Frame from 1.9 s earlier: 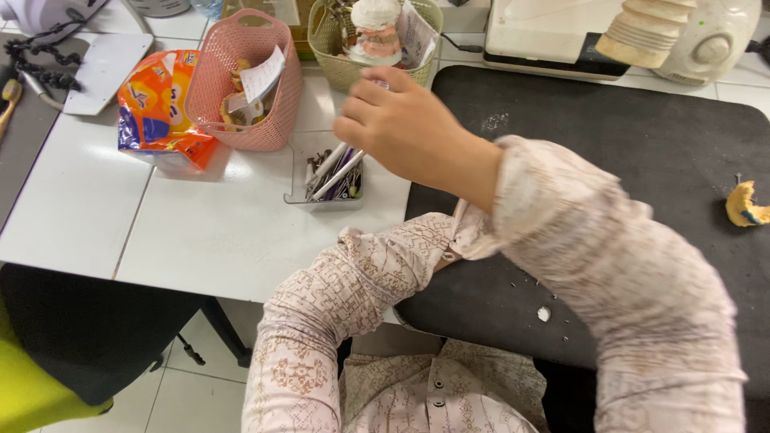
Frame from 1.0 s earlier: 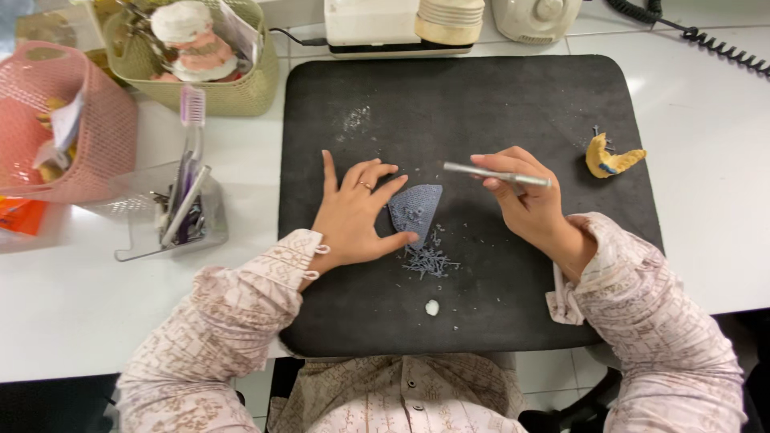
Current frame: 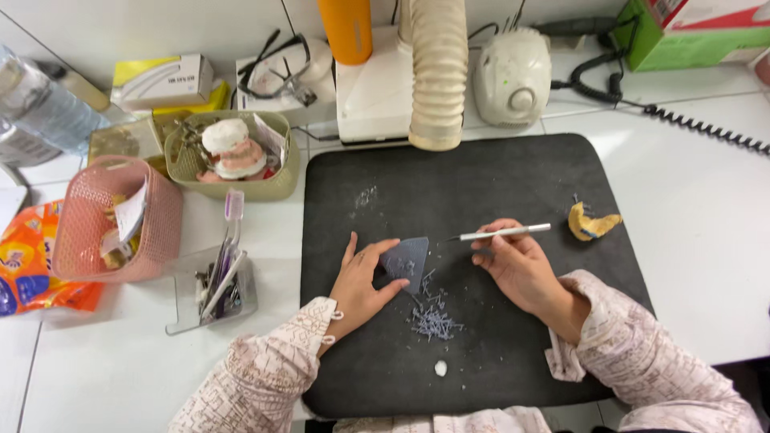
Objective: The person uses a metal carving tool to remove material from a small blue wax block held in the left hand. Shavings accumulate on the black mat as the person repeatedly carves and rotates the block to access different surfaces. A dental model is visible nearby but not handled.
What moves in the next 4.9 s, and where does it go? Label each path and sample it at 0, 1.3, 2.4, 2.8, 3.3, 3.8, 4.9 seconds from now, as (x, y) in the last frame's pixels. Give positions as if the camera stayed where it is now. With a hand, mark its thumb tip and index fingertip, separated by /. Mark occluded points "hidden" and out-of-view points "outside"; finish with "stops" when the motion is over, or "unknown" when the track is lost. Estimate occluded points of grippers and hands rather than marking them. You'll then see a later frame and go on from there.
silver metal carving knife: (496, 233) (489, 242) (484, 245) (483, 244) (480, 245) (480, 246) (486, 244)
blue fan-shaped wax piece: (407, 261) (433, 270) (433, 282) stops
left hand: (404, 284)/(394, 242) (418, 273)/(431, 259) (427, 280)/(432, 274) (425, 280)/(431, 274) (428, 286)/(435, 278) (427, 284)/(434, 274) (424, 281)/(431, 273)
right hand: (501, 240)/(494, 232) (479, 242)/(469, 243) (475, 246)/(468, 247) (474, 246)/(467, 247) (468, 248)/(463, 250) (465, 251)/(462, 252) (475, 247)/(469, 248)

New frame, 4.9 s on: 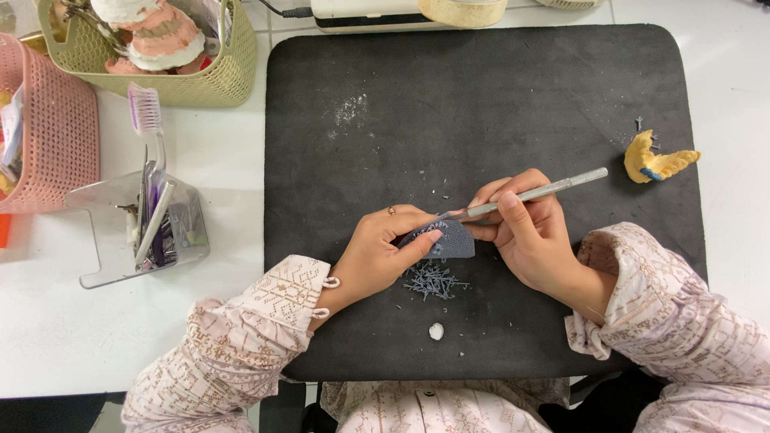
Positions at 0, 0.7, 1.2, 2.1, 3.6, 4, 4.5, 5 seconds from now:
silver metal carving knife: (527, 195) (531, 197) (535, 201) (542, 212) (479, 221) (555, 217) stops
blue fan-shaped wax piece: (442, 238) (441, 239) (440, 230) (433, 230) (435, 185) stops
purple toothbrush: (154, 171) (154, 171) (154, 171) (154, 171) (320, 239) (527, 220) hidden hidden
left hand: (436, 238)/(446, 227) (433, 238)/(444, 227) (431, 235)/(436, 219) (436, 235)/(433, 221) (411, 287)/(383, 247) (437, 255)/(433, 241) (407, 214)/(412, 187) (403, 211)/(407, 180)
right hand: (510, 197)/(501, 198) (509, 199)/(501, 196) (510, 203)/(500, 200) (507, 221)/(500, 212) (451, 274)/(463, 224) (605, 255)/(611, 247) outside outside

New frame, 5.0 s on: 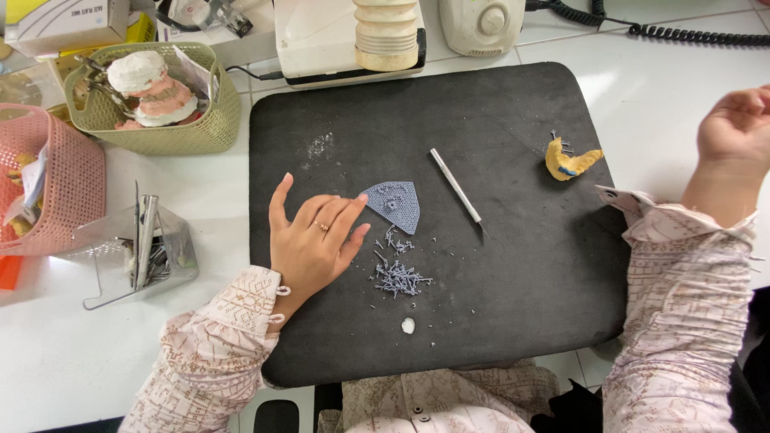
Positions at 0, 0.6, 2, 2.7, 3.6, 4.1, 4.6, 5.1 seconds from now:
silver metal carving knife: (460, 192) (450, 197) (464, 178) (414, 194) (431, 201) (434, 198) (430, 196) (420, 196)
blue fan-shaped wax piece: (395, 203) (388, 215) (395, 224) (382, 236) (386, 246) (389, 239) stops
left hand: (365, 224)/(363, 196) (380, 227)/(360, 202) (383, 237)/(386, 220) (380, 235)/(384, 219) (389, 248)/(392, 235) (389, 238)/(393, 232) (386, 236)/(390, 231) (383, 235)/(390, 230)
right hand: outside (459, 201)/(444, 184) (472, 181)/(479, 167) (418, 217)/(417, 211) (416, 229)/(415, 227) (399, 237)/(416, 226) (401, 239)/(412, 224) (398, 235)/(409, 225)

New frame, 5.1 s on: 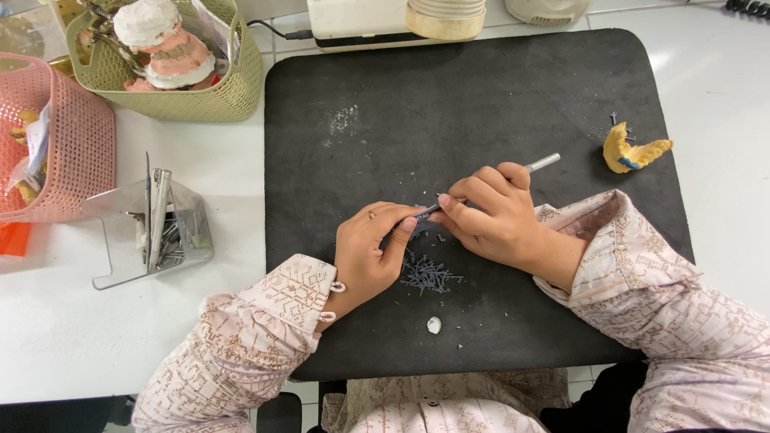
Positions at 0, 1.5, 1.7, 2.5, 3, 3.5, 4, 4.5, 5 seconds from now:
silver metal carving knife: (491, 188) (479, 185) (478, 186) (477, 188) (477, 186) (468, 182) (484, 200) (485, 171) (501, 175)
blue fan-shaped wax piece: (417, 219) (414, 202) (416, 199) (413, 209) (413, 203) (408, 196) (401, 193) (412, 188) (414, 190)
left hand: (415, 217)/(422, 212) (392, 212)/(400, 194) (394, 212)/(402, 197) (396, 207)/(408, 198) (396, 200)/(406, 190) (379, 199)/(383, 184) (376, 199)/(364, 161) (397, 207)/(403, 175) (396, 208)/(409, 183)
right hand: (430, 217)/(444, 207) (453, 196)/(443, 194) (453, 199)/(443, 197) (450, 200)/(438, 201) (452, 199)/(439, 198) (461, 179)/(454, 171) (487, 191)/(478, 184) (471, 189)/(474, 169) (482, 189)/(491, 168)

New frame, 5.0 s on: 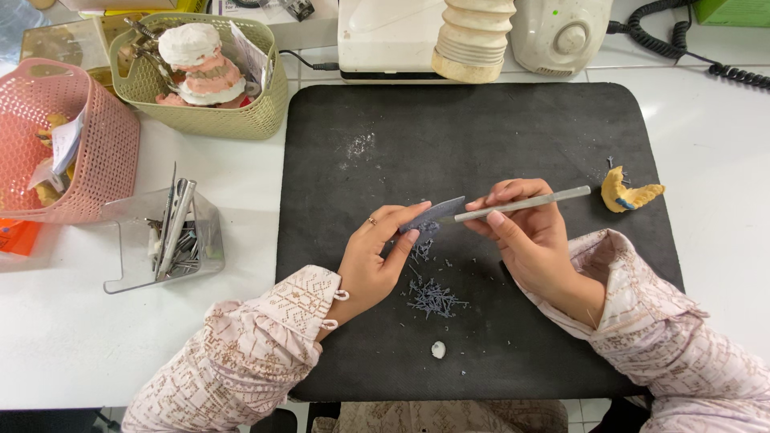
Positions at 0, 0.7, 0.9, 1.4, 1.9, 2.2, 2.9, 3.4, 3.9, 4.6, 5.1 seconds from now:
silver metal carving knife: (513, 207) (500, 205) (499, 211) (494, 213) (500, 217) (504, 220) (500, 224) (496, 226) (496, 232) (482, 227) (482, 243)
blue fan-shaped wax piece: (431, 215) (433, 224) (432, 226) (431, 224) (437, 234) (438, 239) (438, 246) (439, 252) (442, 257) (437, 247) (435, 250)
left hand: (412, 231)/(426, 208) (407, 222)/(426, 214) (407, 222)/(424, 213) (407, 227)/(420, 222) (413, 237)/(428, 233) (417, 241)/(429, 236) (417, 242)/(430, 240) (420, 244)/(434, 242) (420, 247)/(434, 246) (427, 250)/(438, 239) (433, 256)/(436, 240)
right hand: (495, 219)/(504, 200) (490, 214)/(492, 203) (488, 218)/(489, 210) (486, 217)/(486, 213) (485, 225)/(487, 218) (485, 228)/(489, 219) (480, 232)/(481, 225) (477, 236)/(478, 228) (476, 244)/(476, 236) (460, 246)/(460, 234) (455, 257)/(461, 246)

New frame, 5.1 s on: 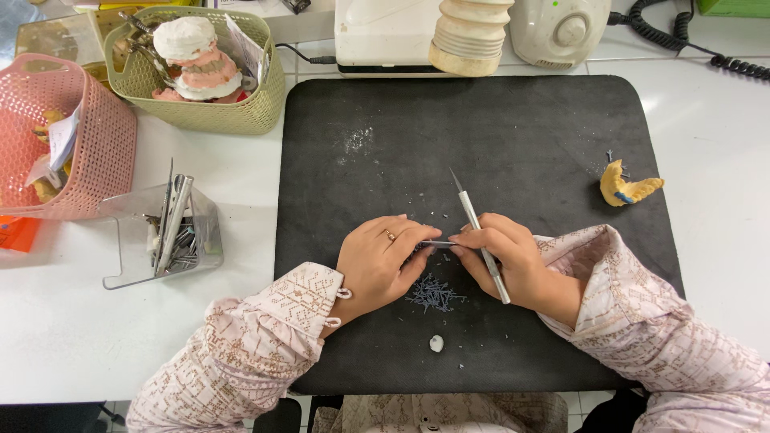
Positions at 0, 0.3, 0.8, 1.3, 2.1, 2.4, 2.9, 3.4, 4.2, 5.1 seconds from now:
silver metal carving knife: (480, 237) (482, 237) (481, 244) (474, 250) (503, 214) (502, 213) (496, 217) (496, 222) (497, 223) (481, 253)
blue fan-shaped wax piece: (433, 244) (433, 244) (431, 245) (429, 247) (444, 217) (450, 216) (445, 211) (444, 216) (444, 218) (398, 195)
left hand: (431, 250)/(433, 234) (429, 249)/(438, 220) (427, 250)/(436, 215) (422, 247)/(431, 206) (406, 214)/(408, 218) (430, 241)/(421, 221) (405, 219)/(416, 208) (428, 245)/(409, 222) (417, 237)/(411, 232) (396, 224)/(371, 191)
right hand: (452, 251)/(459, 240) (454, 249)/(460, 238) (452, 258)/(459, 244) (445, 263)/(451, 249) (481, 213)/(480, 216) (482, 208)/(480, 215) (481, 210)/(476, 226) (482, 212)/(476, 228) (480, 216)/(475, 230) (471, 256)/(463, 232)

